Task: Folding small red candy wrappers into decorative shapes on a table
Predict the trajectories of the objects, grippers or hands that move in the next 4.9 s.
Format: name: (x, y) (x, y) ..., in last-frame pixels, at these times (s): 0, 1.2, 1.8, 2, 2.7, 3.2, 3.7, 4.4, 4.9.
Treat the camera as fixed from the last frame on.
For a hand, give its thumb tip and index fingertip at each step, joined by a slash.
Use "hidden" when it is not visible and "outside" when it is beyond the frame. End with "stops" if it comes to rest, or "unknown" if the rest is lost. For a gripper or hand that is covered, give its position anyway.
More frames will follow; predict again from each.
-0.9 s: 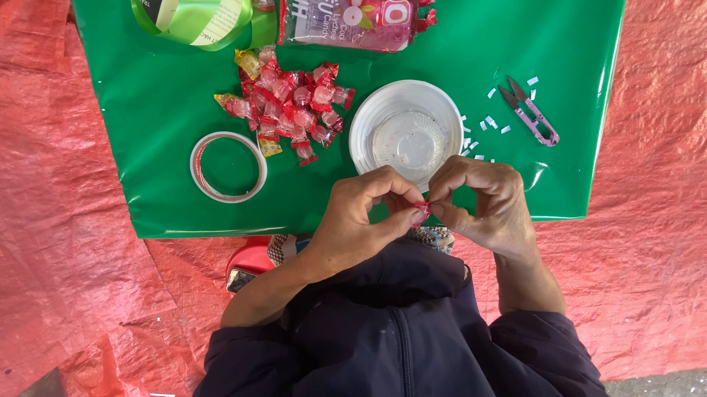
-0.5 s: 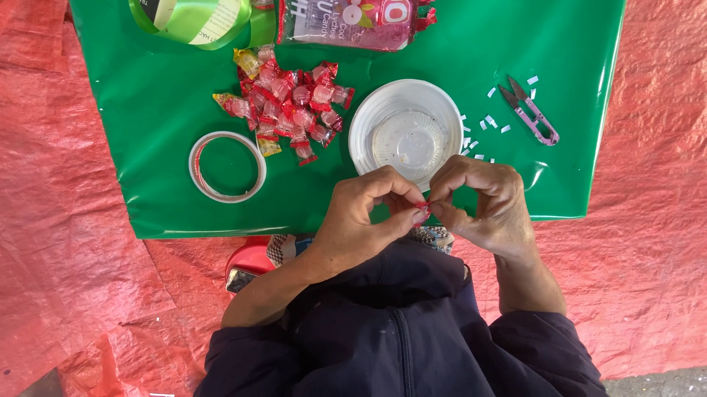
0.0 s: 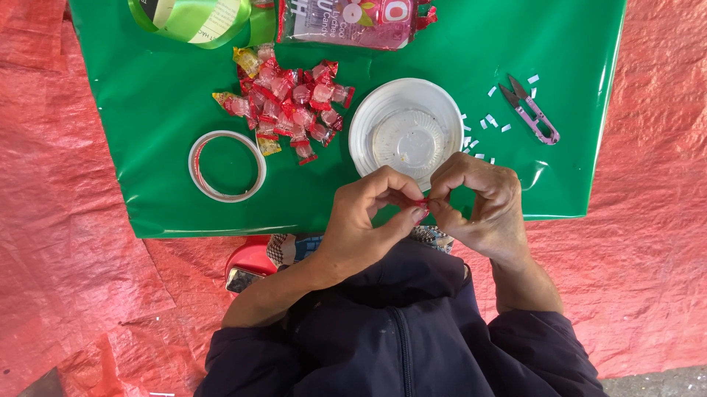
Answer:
red wrapped candy: (420, 205) (414, 224) (415, 220) (415, 220) (420, 225) (419, 228) (419, 232) (416, 221) (415, 215)
left hand: (422, 210)/(420, 198) (421, 212)/(417, 205) (415, 220)/(415, 206) (411, 215)/(413, 204) (408, 210)/(414, 216) (417, 224)/(417, 213) (416, 227)/(420, 218) (408, 208)/(409, 211) (406, 204)/(405, 209)
right hand: (432, 200)/(435, 204) (428, 205)/(425, 212) (427, 207)/(429, 210) (425, 204)/(426, 211) (422, 207)/(427, 214) (427, 211)/(429, 219) (430, 216)/(431, 225) (437, 213)/(436, 208) (416, 207)/(425, 208)

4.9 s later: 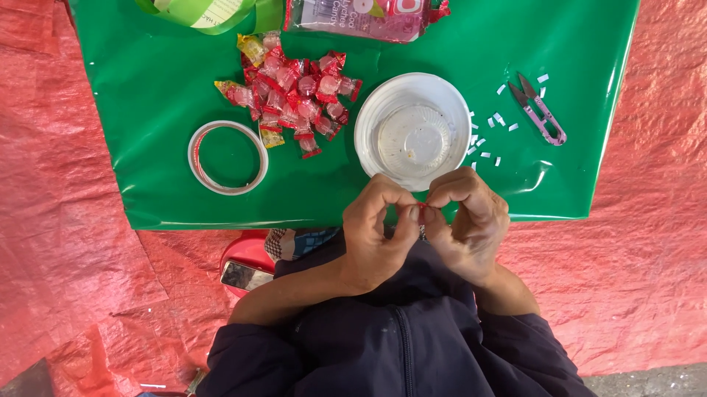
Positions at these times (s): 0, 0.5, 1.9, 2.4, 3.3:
red wrapped candy: (422, 213) (424, 214) (417, 195) (414, 206) (418, 197)
left hand: (414, 202)/(412, 207) (421, 205)/(424, 204) (423, 193)/(420, 181) (409, 182)/(418, 195) (408, 191)/(408, 188)
right hand: (424, 205)/(432, 207) (427, 208)/(436, 204) (415, 213)/(422, 201) (412, 218)/(422, 208) (419, 209)/(408, 207)

